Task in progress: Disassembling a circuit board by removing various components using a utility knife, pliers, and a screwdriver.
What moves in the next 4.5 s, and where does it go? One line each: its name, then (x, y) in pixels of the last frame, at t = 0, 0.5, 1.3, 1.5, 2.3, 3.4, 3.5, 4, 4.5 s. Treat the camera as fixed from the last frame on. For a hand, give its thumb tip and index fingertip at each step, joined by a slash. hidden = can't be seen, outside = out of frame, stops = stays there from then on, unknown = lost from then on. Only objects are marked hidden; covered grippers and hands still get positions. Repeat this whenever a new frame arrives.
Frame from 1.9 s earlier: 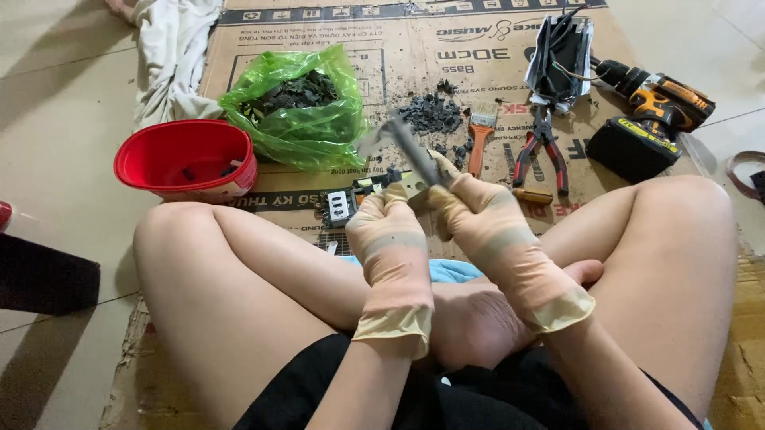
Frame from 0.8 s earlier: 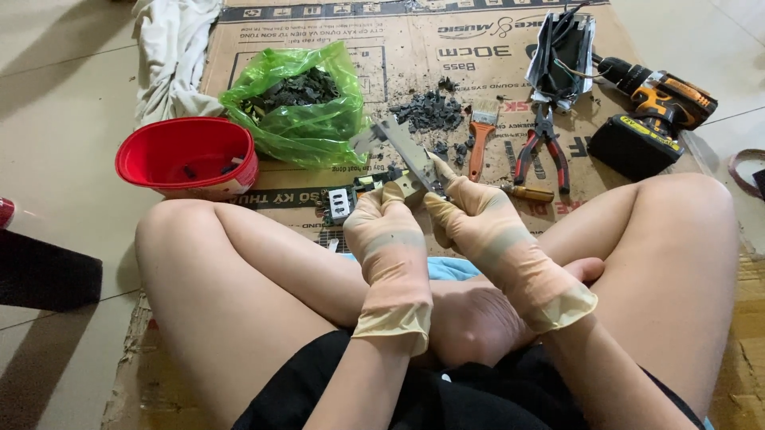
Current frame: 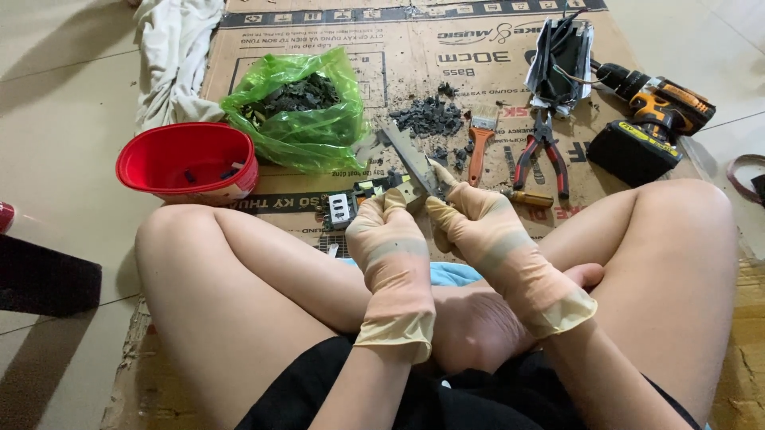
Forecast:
U-shaped metal plate: (404, 173) (402, 171) (394, 176) (393, 177) (396, 190) (395, 168) (398, 170) (424, 207) (409, 146)
yellow-handled knife: (438, 192) (434, 191) (430, 198) (430, 201) (432, 211) (458, 152) (462, 154) (460, 140) (480, 149)
left hand: (394, 194)/(400, 196) (393, 192)/(399, 192) (385, 199)/(391, 203) (385, 202)/(392, 204) (387, 204)/(395, 207) (381, 188)/(385, 191) (376, 193)/(378, 195) (400, 213)/(408, 203) (406, 179)/(420, 197)
right hand: (424, 200)/(436, 217) (426, 195)/(424, 186) (424, 204)/(428, 221) (418, 209)/(426, 232) (428, 206)/(432, 215) (446, 153)/(439, 126) (452, 161)/(442, 132) (415, 152)/(432, 150) (448, 137)/(454, 150)

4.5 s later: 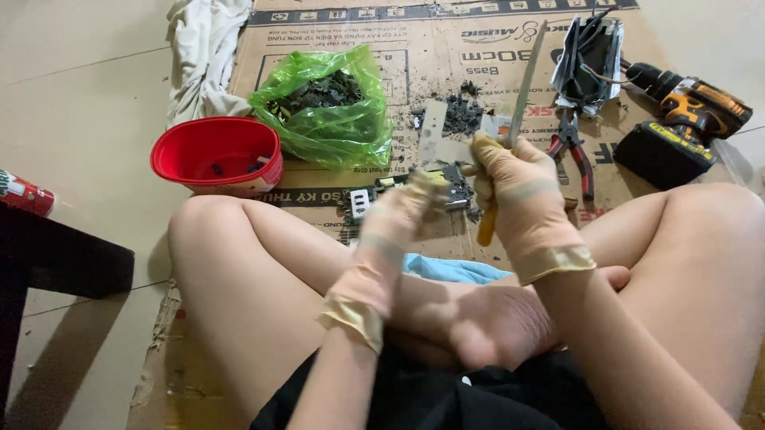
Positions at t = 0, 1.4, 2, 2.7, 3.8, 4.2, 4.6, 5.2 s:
U-shaped metal plate: (435, 141) (393, 181) (388, 182) (405, 186) (396, 200) stops
yellow-handled knife: (509, 146) (446, 187) (440, 184) (479, 171) (436, 213) (439, 210) (432, 211) (438, 204)
left hand: (431, 175)/(444, 194) (426, 190)/(427, 227) (420, 183)/(418, 193) (433, 187)/(432, 205) (424, 195)/(423, 219) stops
right hand: (477, 133)/(482, 147) (446, 191)/(444, 166) (435, 185)/(437, 160) (471, 171)/(469, 155) (440, 215)/(437, 163) (446, 215)/(442, 163) (434, 211)/(435, 179) (430, 207)/(433, 166)

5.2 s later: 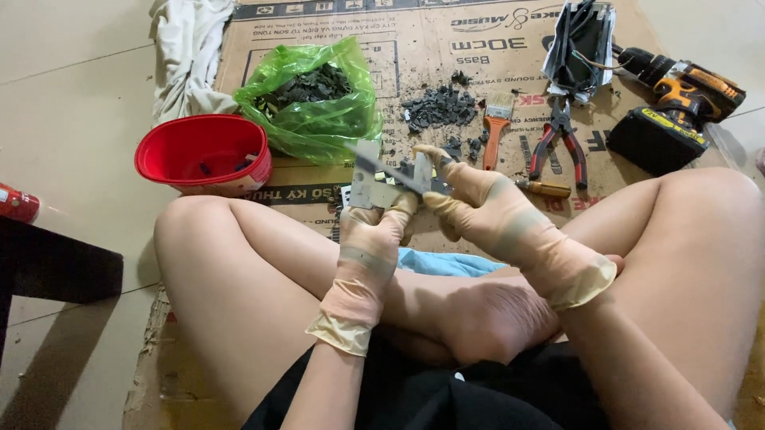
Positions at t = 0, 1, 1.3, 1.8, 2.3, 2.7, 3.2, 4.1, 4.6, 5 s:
U-shaped metal plate: (385, 191) (390, 198) (388, 194) (372, 206) (378, 208) (382, 205) (389, 192) stops
yellow-handled knife: (426, 193) (433, 198) (443, 187) (426, 209) (432, 205) (434, 196) (425, 202) (429, 194) (428, 186) (420, 189)
left hand: (411, 187)/(412, 205) (420, 193)/(419, 211) (415, 201)/(415, 225) (404, 215)/(375, 257) (410, 221)/(380, 261) (395, 223)/(397, 224) (417, 195)/(415, 210) (417, 195)/(414, 226) (422, 194)/(420, 222) (413, 194)/(416, 217)
right hand: (417, 197)/(420, 153) (429, 197)/(425, 197) (440, 185)/(452, 210) (429, 205)/(428, 225) (434, 211)/(450, 238) (429, 203)/(443, 227) (422, 209)/(431, 164) (431, 200)/(429, 162) (425, 191)/(423, 178) (419, 188)/(416, 167)

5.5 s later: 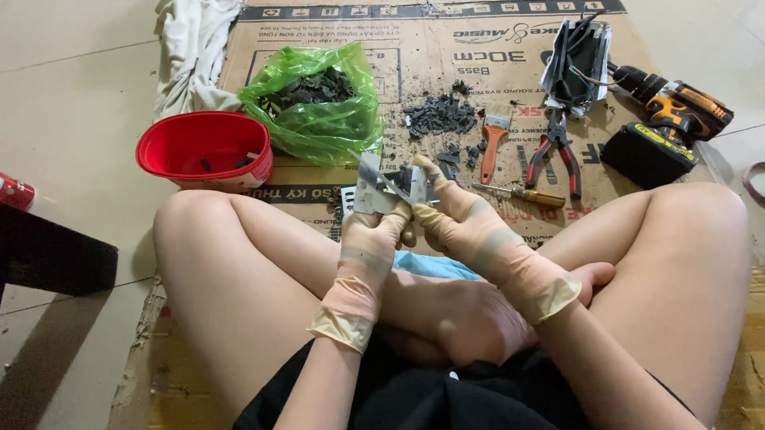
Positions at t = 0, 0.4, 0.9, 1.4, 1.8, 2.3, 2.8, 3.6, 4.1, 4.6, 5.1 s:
U-shaped metal plate: (385, 198) (393, 202) (394, 205) (397, 206) (400, 204) (397, 204) (353, 181) (218, 167) (242, 174) stops
yellow-handled knife: (417, 208) (427, 205) (429, 209) (427, 209) (431, 212) (440, 198) (484, 175) (448, 220) (488, 193) (506, 191) (530, 165)
left hand: (410, 204)/(412, 223) (418, 207)/(421, 232) (422, 210)/(424, 231) (424, 206)/(429, 234) (428, 209)/(430, 225) (433, 208)/(429, 231) (379, 175)/(389, 192) (236, 113)/(251, 153) (365, 184)/(357, 182) (414, 212)/(388, 182) (420, 213)/(399, 186)
right hand: (412, 211)/(418, 173) (428, 208)/(428, 177) (433, 208)/(435, 180) (419, 207)/(434, 170) (431, 219)/(435, 178) (440, 200)/(440, 207) (466, 171)/(462, 174) (442, 209)/(443, 213) (471, 190)/(483, 193) (505, 182)/(501, 188) (505, 188)/(509, 191)

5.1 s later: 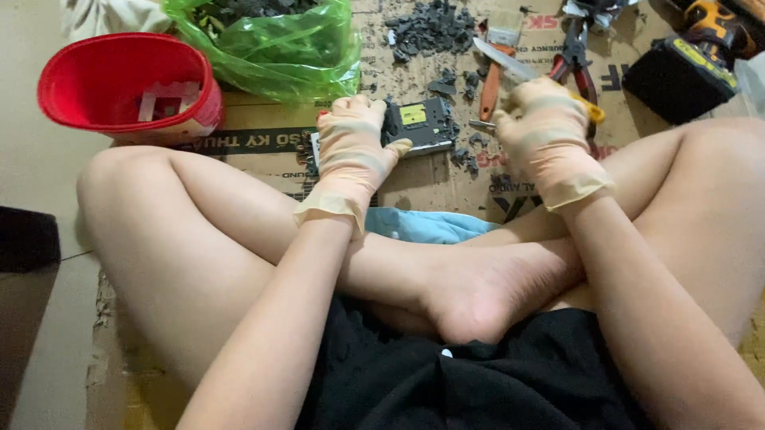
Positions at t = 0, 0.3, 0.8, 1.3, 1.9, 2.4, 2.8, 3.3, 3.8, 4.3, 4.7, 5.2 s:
amber-handled screwdriver: (493, 128) (493, 128) (517, 130) (524, 102) (485, 151) (482, 158) (478, 134) (468, 144) (459, 153) (444, 157) (437, 178) (427, 186)
circuit board with black potting: (382, 133) (381, 132) (385, 129) (384, 126) (360, 137) (369, 133) (367, 133) (336, 135) (329, 128) (346, 133) (345, 130) (342, 127)
left hand: (404, 146)/(379, 112) (406, 153)/(383, 114) (396, 163)/(375, 111) (392, 161)/(366, 106) (395, 168)/(361, 111) (396, 170)/(367, 127) (396, 170)/(365, 126) (396, 170)/(363, 120) (416, 174)/(377, 108) (407, 180)/(394, 140) (405, 177)/(396, 130) (413, 167)/(396, 118)
right hand: (507, 112)/(511, 116) (444, 155)/(450, 137) (520, 138)/(529, 130) (532, 97)/(528, 100) (490, 157)/(495, 149) (485, 171)/(488, 151) (490, 145)/(475, 130) (445, 118)/(438, 118) (454, 162)/(466, 151) (442, 163)/(446, 172) (430, 175)/(439, 186) (421, 190)/(438, 197)

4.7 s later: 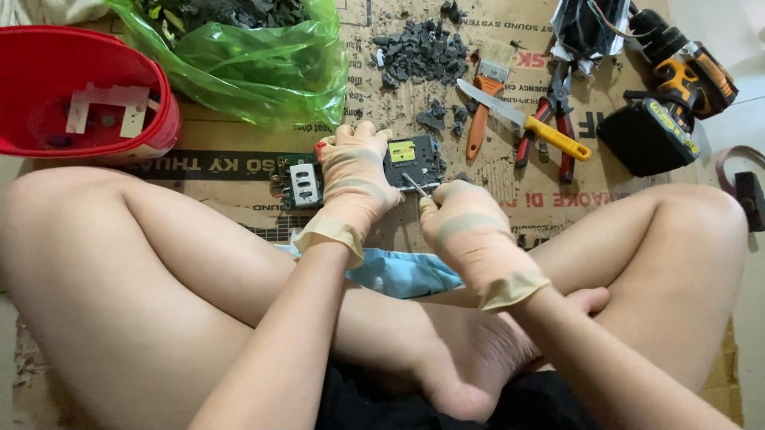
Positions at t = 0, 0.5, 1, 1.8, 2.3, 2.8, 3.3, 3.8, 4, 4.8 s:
amber-handled screwdriver: (434, 203) (420, 207) (414, 200) (463, 186) (449, 187) (419, 199) (449, 219) (486, 207) (493, 199) (469, 198)
left hand: (396, 195)/(387, 137) (405, 184)/(388, 124) (400, 182)/(389, 126) (401, 186)/(388, 131) (398, 186)/(389, 132) (392, 182)/(382, 124) (397, 189)/(384, 129) (406, 211)/(399, 150) (407, 208)/(399, 144) (423, 210)/(400, 149)
right hand: (426, 199)/(431, 207) (412, 209)/(427, 217) (408, 191)/(416, 204) (459, 192)/(460, 192) (436, 206)/(446, 207) (410, 208)/(423, 218) (440, 225)/(453, 235) (474, 208)/(473, 208) (493, 203)/(495, 206) (462, 205)/(470, 216)

